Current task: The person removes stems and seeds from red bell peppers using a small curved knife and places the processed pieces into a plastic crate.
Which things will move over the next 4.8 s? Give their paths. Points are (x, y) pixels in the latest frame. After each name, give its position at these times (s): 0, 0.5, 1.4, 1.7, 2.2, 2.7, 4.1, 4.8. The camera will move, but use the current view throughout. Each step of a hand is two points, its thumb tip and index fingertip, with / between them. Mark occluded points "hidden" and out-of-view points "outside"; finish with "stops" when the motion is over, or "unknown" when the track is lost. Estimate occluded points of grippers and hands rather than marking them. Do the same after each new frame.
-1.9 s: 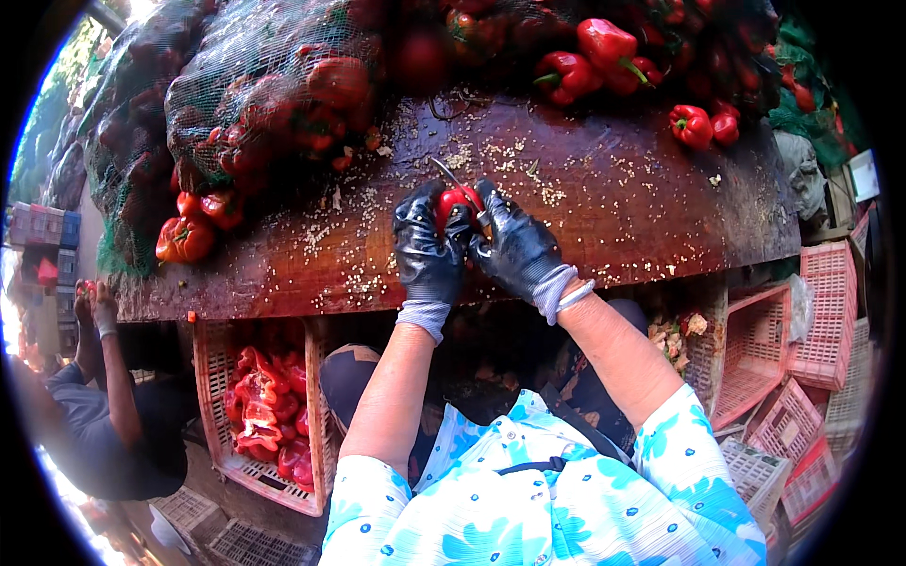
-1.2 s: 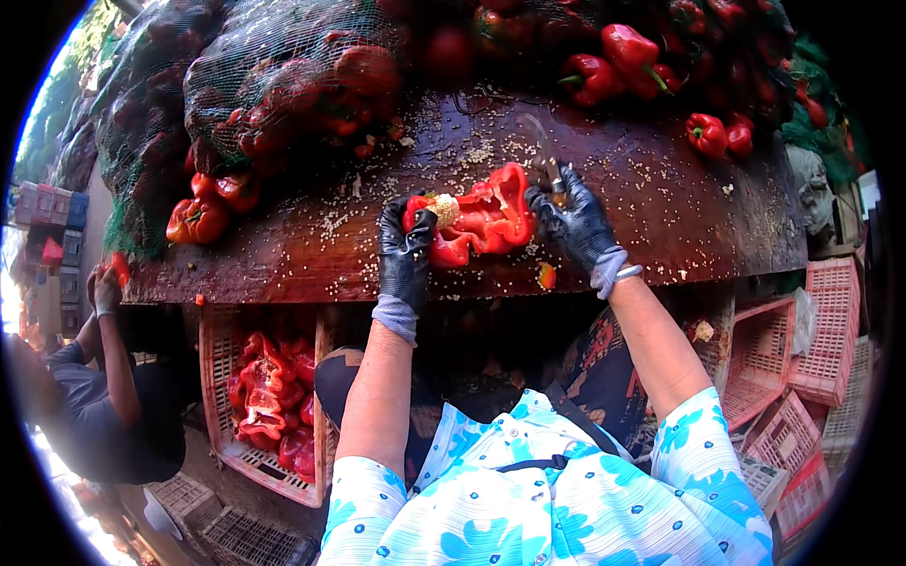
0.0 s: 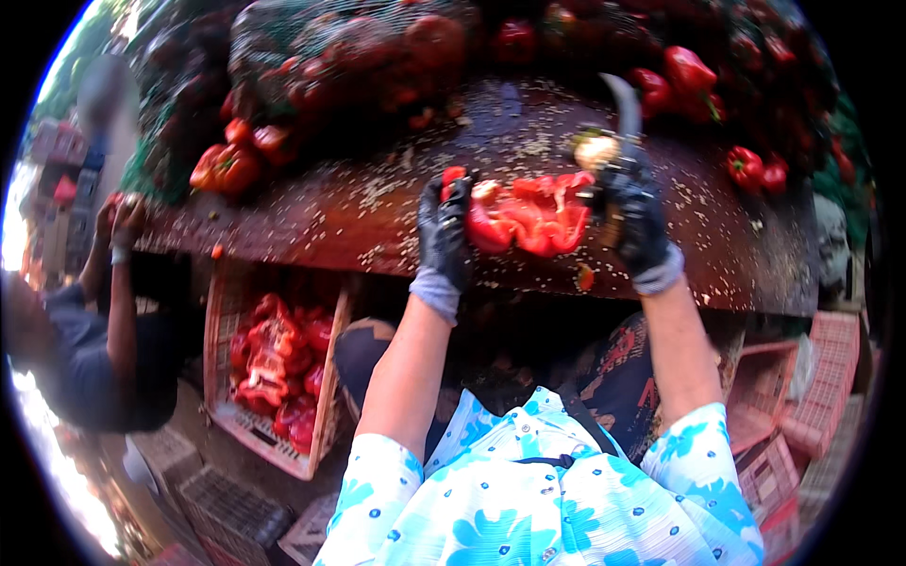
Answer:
small curved knife: (627, 139) (730, 370) (744, 163) (707, 109) (692, 197) (686, 203) (602, 218) (594, 172)
red bell pepper: (521, 214) (255, 297) hidden hidden hidden hidden hidden hidden
red bell pepper: (688, 71) (688, 71) (694, 78) (681, 68) (665, 139) (626, 139) (582, 198) (583, 197)
left hand: (462, 182)/(456, 172) (229, 331)/(208, 323) (686, 91)/(679, 90) (695, 119)/(695, 129) (669, 178)/(673, 174) (583, 115)/(561, 76) (572, 188)/(553, 164) (574, 222)/(562, 155)
right hand: (603, 170)/(593, 159) (722, 368)/(729, 343) (736, 154)/(731, 144) (694, 108)/(688, 106) (679, 212)/(671, 189) (676, 197)/(660, 183) (594, 248)/(595, 249) (587, 209)/(604, 167)

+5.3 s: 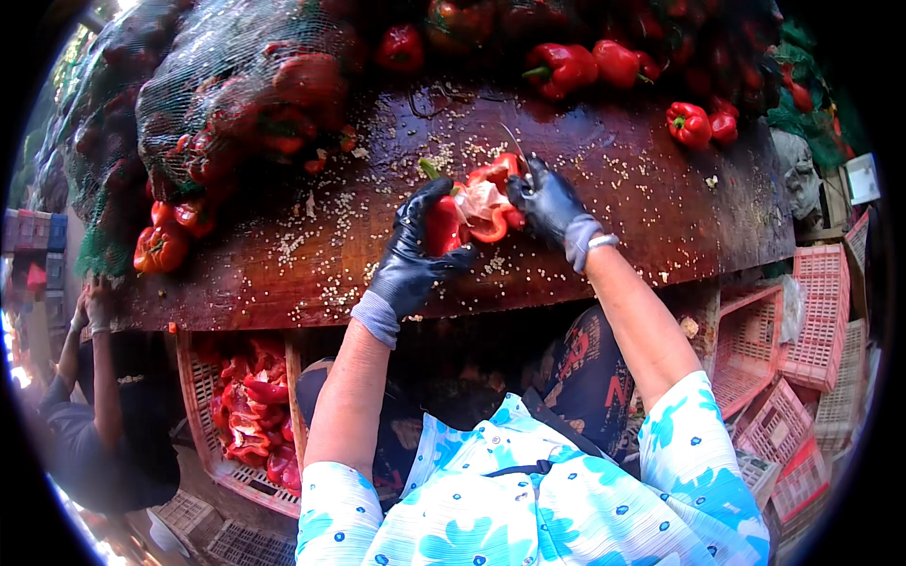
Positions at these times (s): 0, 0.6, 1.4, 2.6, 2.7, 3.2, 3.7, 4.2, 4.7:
small curved knife: (521, 158) (505, 143) (487, 126) (672, 178) (631, 107) (595, 80) (589, 113) (537, 181) (534, 190)
red bell pepper: (474, 207) (480, 194) (490, 179) hidden hidden hidden hidden hidden hidden
red bell pepper: (562, 69) (562, 69) (562, 69) (562, 69) (562, 69) (544, 61) (561, 96) (510, 177) (504, 183)
left hand: (469, 249)/(448, 183) (480, 231)/(450, 165) (498, 208)/(445, 146) (404, 161)/(406, 133) (502, 98)/(502, 80) (521, 49)/(507, 68) (539, 85)/(519, 79) (491, 195)/(466, 156) (497, 197)/(475, 157)
right hand: (513, 185)/(518, 170) (484, 206)/(473, 173) (473, 144)/(463, 133) (660, 197)/(657, 174) (611, 118)/(608, 97) (582, 74)/(572, 66) (577, 109)/(566, 106) (537, 213)/(521, 192) (530, 214)/(524, 218)

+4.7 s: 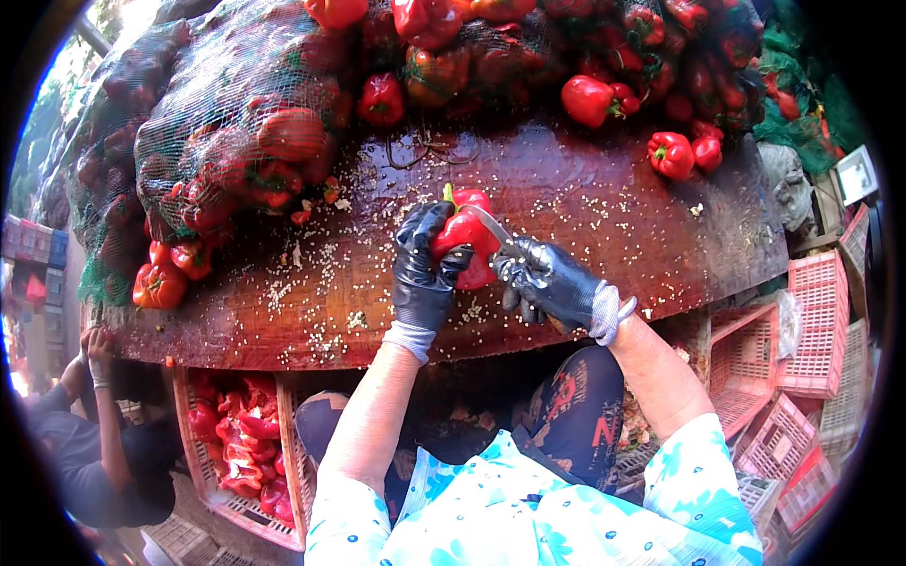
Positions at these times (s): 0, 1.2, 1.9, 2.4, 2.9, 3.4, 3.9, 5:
small curved knife: (504, 239) (478, 203) (452, 216) (489, 207) (489, 186) (531, 165) (709, 341) (661, 281)
red bell pepper: (466, 241) (449, 264) (446, 281) (468, 255) (470, 240) (474, 243) (299, 300) hidden
red bell pepper: (428, 17) (428, 17) (428, 17) (428, 17) (428, 17) (428, 17) (428, 17) (414, 38)
left hand: (468, 247)/(444, 209) (435, 276)/(427, 250) (438, 277)/(434, 247) (468, 282)/(485, 246) (473, 282)/(481, 242) (475, 270)/(486, 261) (293, 345)/(288, 334) (430, 27)/(399, 14)
right hand: (500, 264)/(496, 266) (477, 240)/(477, 217) (485, 259)/(474, 221) (510, 251)/(494, 202) (489, 219)/(494, 186) (511, 176)/(513, 161) (685, 349)/(697, 329) (644, 293)/(638, 278)

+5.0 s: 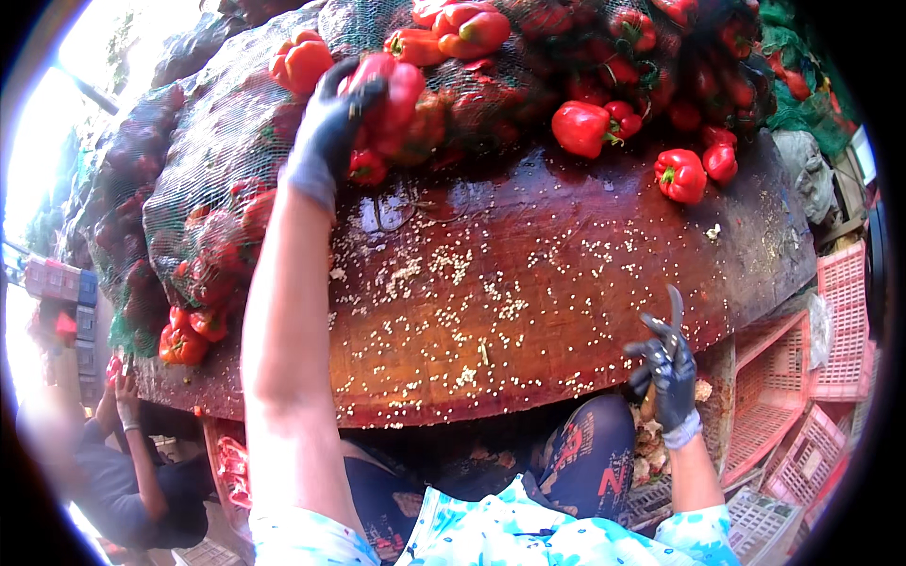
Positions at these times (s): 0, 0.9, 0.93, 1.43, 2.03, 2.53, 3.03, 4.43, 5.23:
small curved knife: (674, 328) (453, 326) (450, 323) (473, 410) (421, 283) (490, 277) (411, 269) (693, 338) (703, 385)
red bell pepper: (385, 96) (424, 309) (424, 308) (426, 315) (412, 328) (424, 329) (419, 329) (222, 494) (267, 462)
left hand: (399, 82)/(373, 68) (435, 321)/(391, 282) (434, 321)/(389, 282) (419, 311)/(388, 281) (408, 336)/(393, 282) (391, 369)/(383, 310) (411, 329)/(402, 296) (247, 511)/(227, 502) (296, 486)/(293, 480)
right hand: (654, 344)/(650, 325) (432, 336)/(439, 353) (430, 334)/(438, 354) (463, 435)/(465, 439) (433, 326)/(442, 268) (469, 297)/(474, 272) (433, 310)/(417, 275) (701, 350)/(700, 337) (687, 393)/(683, 370)

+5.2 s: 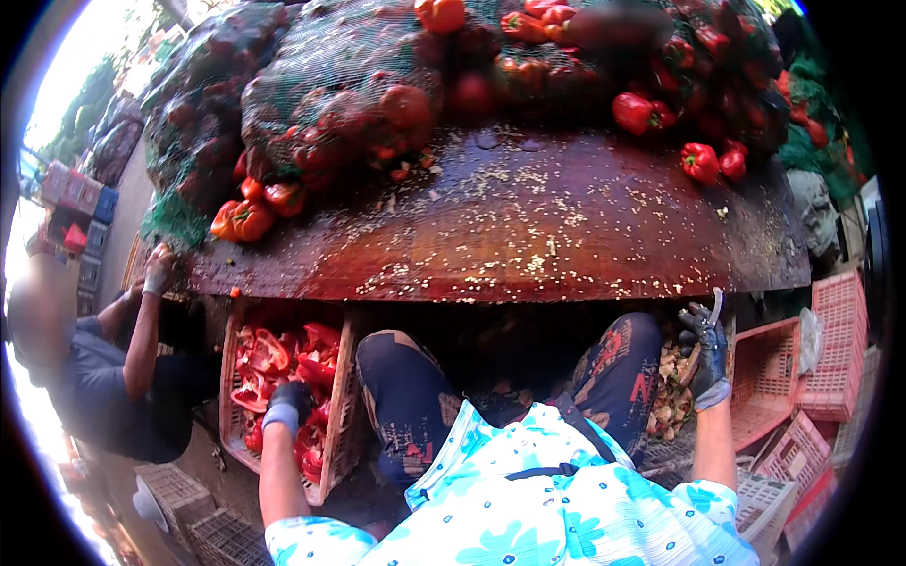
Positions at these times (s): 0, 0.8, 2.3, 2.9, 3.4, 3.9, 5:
small curved knife: (713, 314) (607, 257) (540, 211) (562, 187) (492, 196) (537, 200) (475, 201)
small dark red bell pepper: (471, 96) (463, 82) (510, 210) (508, 203) (500, 222) (496, 227) (476, 228)
left hand: (311, 399)/(308, 394) (480, 83)/(458, 87) (502, 211)/(496, 186) (479, 204)/(495, 167) (499, 253)/(484, 190) (486, 253)/(470, 207) (477, 230)/(458, 198)
right hand: (702, 316)/(697, 304) (594, 267)/(587, 253) (528, 215)/(522, 233) (550, 203)/(544, 196) (502, 232)/(498, 192) (521, 215)/(523, 203) (486, 227)/(477, 199)

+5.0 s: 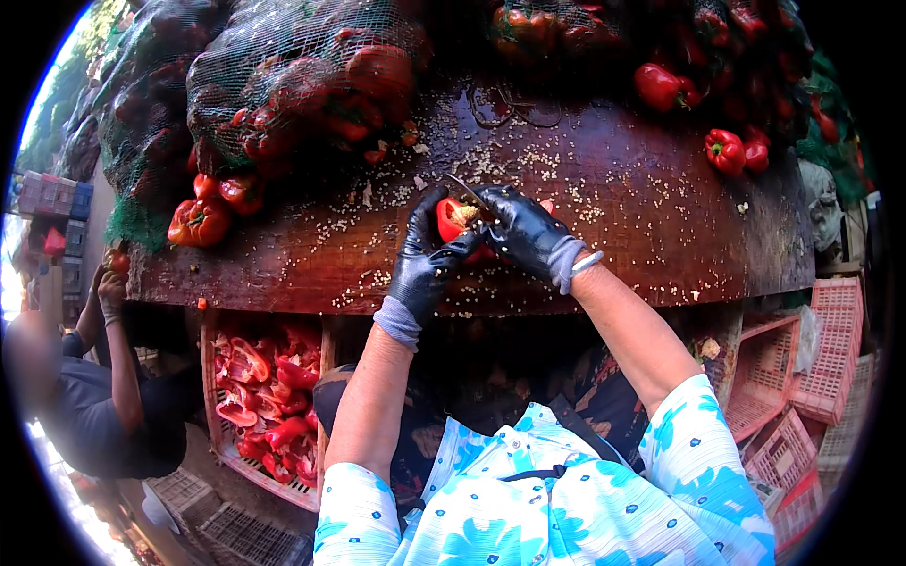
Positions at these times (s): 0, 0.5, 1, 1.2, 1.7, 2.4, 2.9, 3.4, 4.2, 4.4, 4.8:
small curved knife: (469, 192) (456, 184) (454, 190) (450, 188) (473, 162) (723, 359) (640, 243) (636, 245) (583, 260) (556, 245) (547, 238)
small dark red bell pepper: (470, 226) (458, 224) (452, 222) (456, 225) (470, 226) hidden hidden hidden hidden hidden hidden
red bell pepper: outside outside outside outside outside outside outside outside (460, 218) (471, 217) (499, 228)
left hand: (472, 234)/(447, 189) (465, 229)/(439, 194) (461, 230)/(440, 191) (463, 231)/(439, 196) (472, 235)/(446, 197) (255, 381)/(210, 348) (602, 16)/outside outside (464, 218)/(420, 198) (480, 211)/(443, 167) (519, 246)/(464, 186)
right hand: (483, 226)/(471, 190) (460, 209)/(458, 195) (457, 228)/(446, 210) (458, 219)/(447, 190) (459, 191)/(452, 174) (716, 361)/(719, 343) (628, 255)/(623, 236) (630, 260)/(624, 234) (583, 268)/(571, 250) (547, 259)/(530, 246) (539, 253)/(531, 247)

